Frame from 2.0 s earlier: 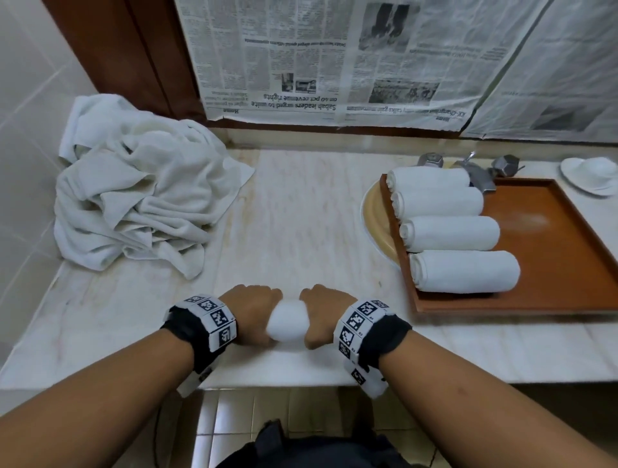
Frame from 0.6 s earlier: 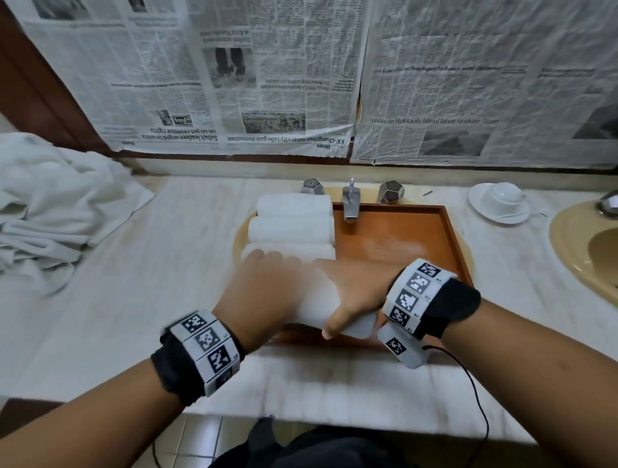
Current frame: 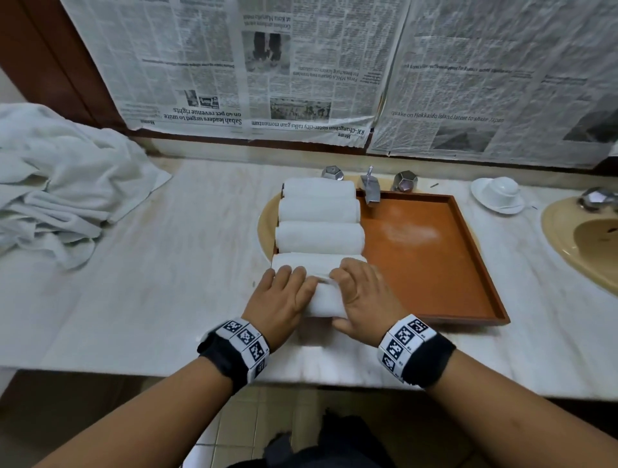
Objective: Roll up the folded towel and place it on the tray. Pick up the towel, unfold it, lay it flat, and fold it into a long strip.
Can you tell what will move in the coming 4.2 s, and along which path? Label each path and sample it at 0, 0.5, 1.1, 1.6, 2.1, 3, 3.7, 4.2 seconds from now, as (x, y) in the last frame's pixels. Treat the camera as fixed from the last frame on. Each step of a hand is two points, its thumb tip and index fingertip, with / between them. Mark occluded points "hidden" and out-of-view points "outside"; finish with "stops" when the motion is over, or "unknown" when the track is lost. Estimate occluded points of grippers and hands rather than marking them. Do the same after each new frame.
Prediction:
left hand: (297, 299)/(309, 277) (306, 320)/(308, 283) (277, 271)/(290, 252) (277, 247)/(287, 246) (301, 307)/(297, 273) (286, 290)/(286, 278) (292, 269)/(284, 282) (304, 273)/(270, 256)
right hand: (334, 326)/(333, 276) (341, 331)/(336, 287) (342, 327)/(334, 285) (340, 309)/(329, 276) (341, 300)/(330, 273) (346, 287)/(357, 279) (335, 278)/(353, 286) (334, 279)/(357, 271)

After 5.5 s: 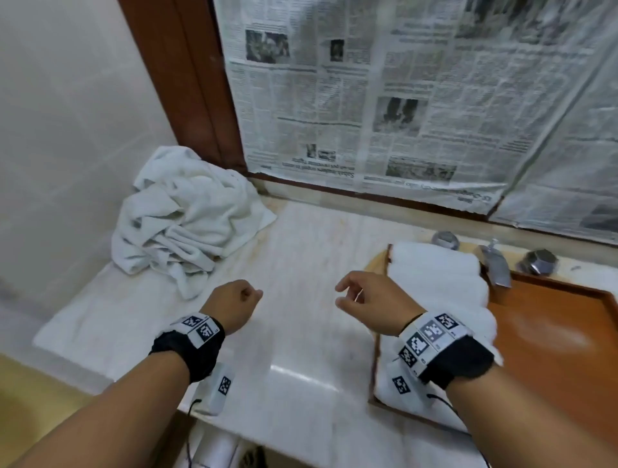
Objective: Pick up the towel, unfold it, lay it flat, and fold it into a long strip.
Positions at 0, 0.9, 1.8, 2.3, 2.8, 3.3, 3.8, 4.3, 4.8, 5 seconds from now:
white hand towel: hidden hidden hidden hidden hidden (159, 134) (180, 198) (104, 149) (125, 223) (152, 225)
heap of crumpled white towels: (185, 214) (185, 221) (138, 171) (181, 228) (183, 223) (175, 239) (175, 239) (182, 234) (198, 207) (171, 190)
left hand: (257, 288)/(249, 301) (191, 216)/(187, 192) (166, 138)/(130, 107) (155, 216)/(158, 210) (185, 178)/(182, 170) (161, 158)/(118, 113) (157, 184)/(161, 185) (74, 115)/(82, 122) (99, 237)/(92, 242) (132, 232)/(131, 233)
right hand: (333, 297)/(334, 290) (219, 199)/(221, 196) (146, 71)/(132, 60) (236, 180)/(240, 182) (227, 193)/(232, 195) (168, 144)/(173, 136) (199, 215)/(213, 180) (159, 271)/(202, 243) (197, 243)/(223, 206) (178, 222)/(163, 194)

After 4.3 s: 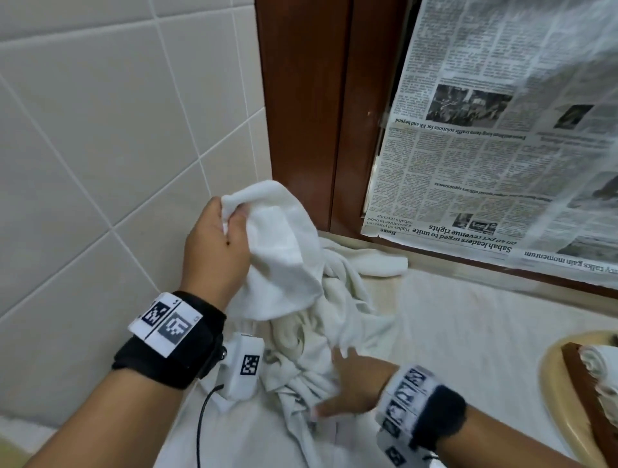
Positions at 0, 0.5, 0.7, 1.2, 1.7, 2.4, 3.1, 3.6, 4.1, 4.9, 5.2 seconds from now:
white hand towel: (273, 251) (288, 349) (323, 351) (468, 236) (473, 410) outside outside outside hidden outside outside
heap of crumpled white towels: (323, 338) (333, 295) (321, 285) (313, 305) (311, 260) (315, 282) stops
left hand: (241, 206)/(245, 212) (262, 379)/(244, 379) (332, 389)/(323, 384) (341, 381)/(339, 341) (329, 309)/(327, 286) outside outside outside unknown
right hand: (312, 404)/(338, 342) (336, 346)/(362, 293) (332, 329)/(310, 290) (501, 260)/(503, 235) outside/(479, 417) outside outside outside unknown

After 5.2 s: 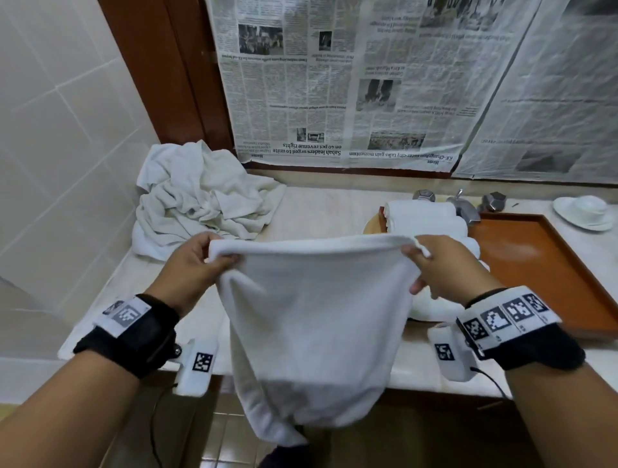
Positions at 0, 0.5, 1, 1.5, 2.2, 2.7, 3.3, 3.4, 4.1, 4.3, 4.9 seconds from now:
white hand towel: (314, 328) (312, 258) (315, 286) (314, 280) (310, 287) (302, 291) (306, 290) (309, 292) (302, 285) stops
left hand: (240, 255)/(227, 251) (259, 174)/(247, 155) (303, 245)/(303, 224) (295, 236)/(288, 211) (290, 237)/(293, 221) (243, 315)/(228, 324) (263, 363)/(256, 365) (259, 374)/(243, 386) (266, 340)/(258, 306) (267, 326)/(259, 296) (282, 282)/(272, 269)
right hand: (406, 243)/(405, 259) (345, 175)/(370, 149) (313, 250)/(321, 226) (311, 245)/(325, 217) (303, 266)/(308, 232) (302, 265)/(310, 234) (284, 336)/(288, 288) (287, 335)/(291, 289) (283, 337)/(293, 290) (282, 329)/(293, 284) (299, 301)/(301, 267)

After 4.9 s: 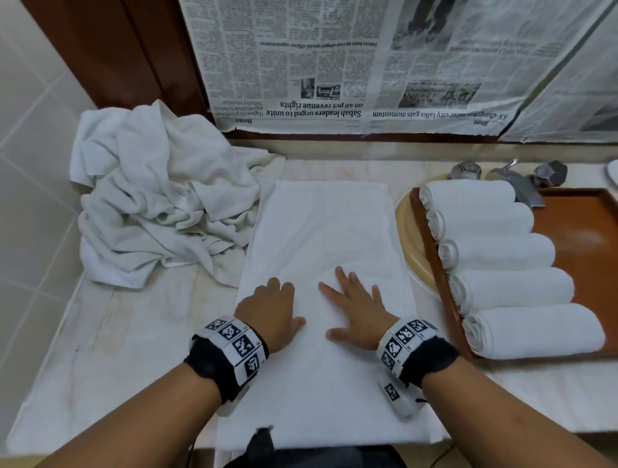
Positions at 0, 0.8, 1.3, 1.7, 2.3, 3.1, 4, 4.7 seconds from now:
white hand towel: (326, 309) (319, 296) (316, 298) (320, 296) (323, 305) (312, 298) (312, 298) (318, 301)
left hand: (304, 312)/(287, 292) (292, 212)/(282, 188) (277, 211)/(266, 188) (284, 232)/(273, 207) (292, 278)/(277, 246) (234, 369)/(200, 333) (234, 432)/(207, 398) (289, 392)/(272, 343)
right hand: (326, 330)/(322, 281) (328, 218)/(332, 194) (334, 213)/(341, 190) (331, 239)/(337, 211) (345, 272)/(353, 240) (373, 370)/(388, 324) (415, 428)/(431, 383) (345, 398)/(347, 350)

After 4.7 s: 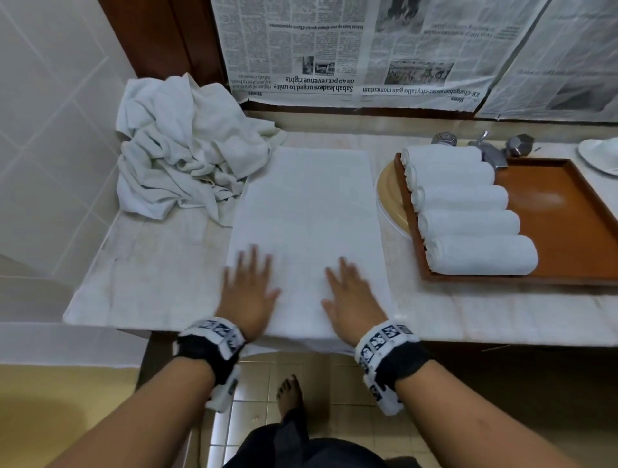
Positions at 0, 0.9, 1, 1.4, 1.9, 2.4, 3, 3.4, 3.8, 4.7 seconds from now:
white hand towel: (311, 246) (310, 248) (313, 248) (312, 254) (313, 260) (313, 256) (312, 258) (313, 256) (315, 263) (324, 292)
heap of crumpled white towels: (190, 147) (190, 147) (190, 147) (190, 147) (190, 147) (190, 147) (179, 141) (186, 148) stops
left hand: (279, 290)/(268, 259) (255, 244)/(233, 217) (286, 257)/(280, 230) (283, 227)/(273, 202) (292, 207)/(286, 206) (286, 179)/(286, 160) (280, 185)/(265, 158) (279, 176)/(267, 156) (264, 214)/(259, 191) (277, 252)/(265, 215)
right hand: (323, 299)/(328, 266) (321, 257)/(336, 228) (302, 266)/(311, 240) (308, 239)/(320, 215) (302, 222)/(309, 201) (313, 204)/(316, 183) (331, 182)/(336, 163) (323, 187)/(329, 166) (320, 223)/(323, 199) (358, 236)/(360, 202)

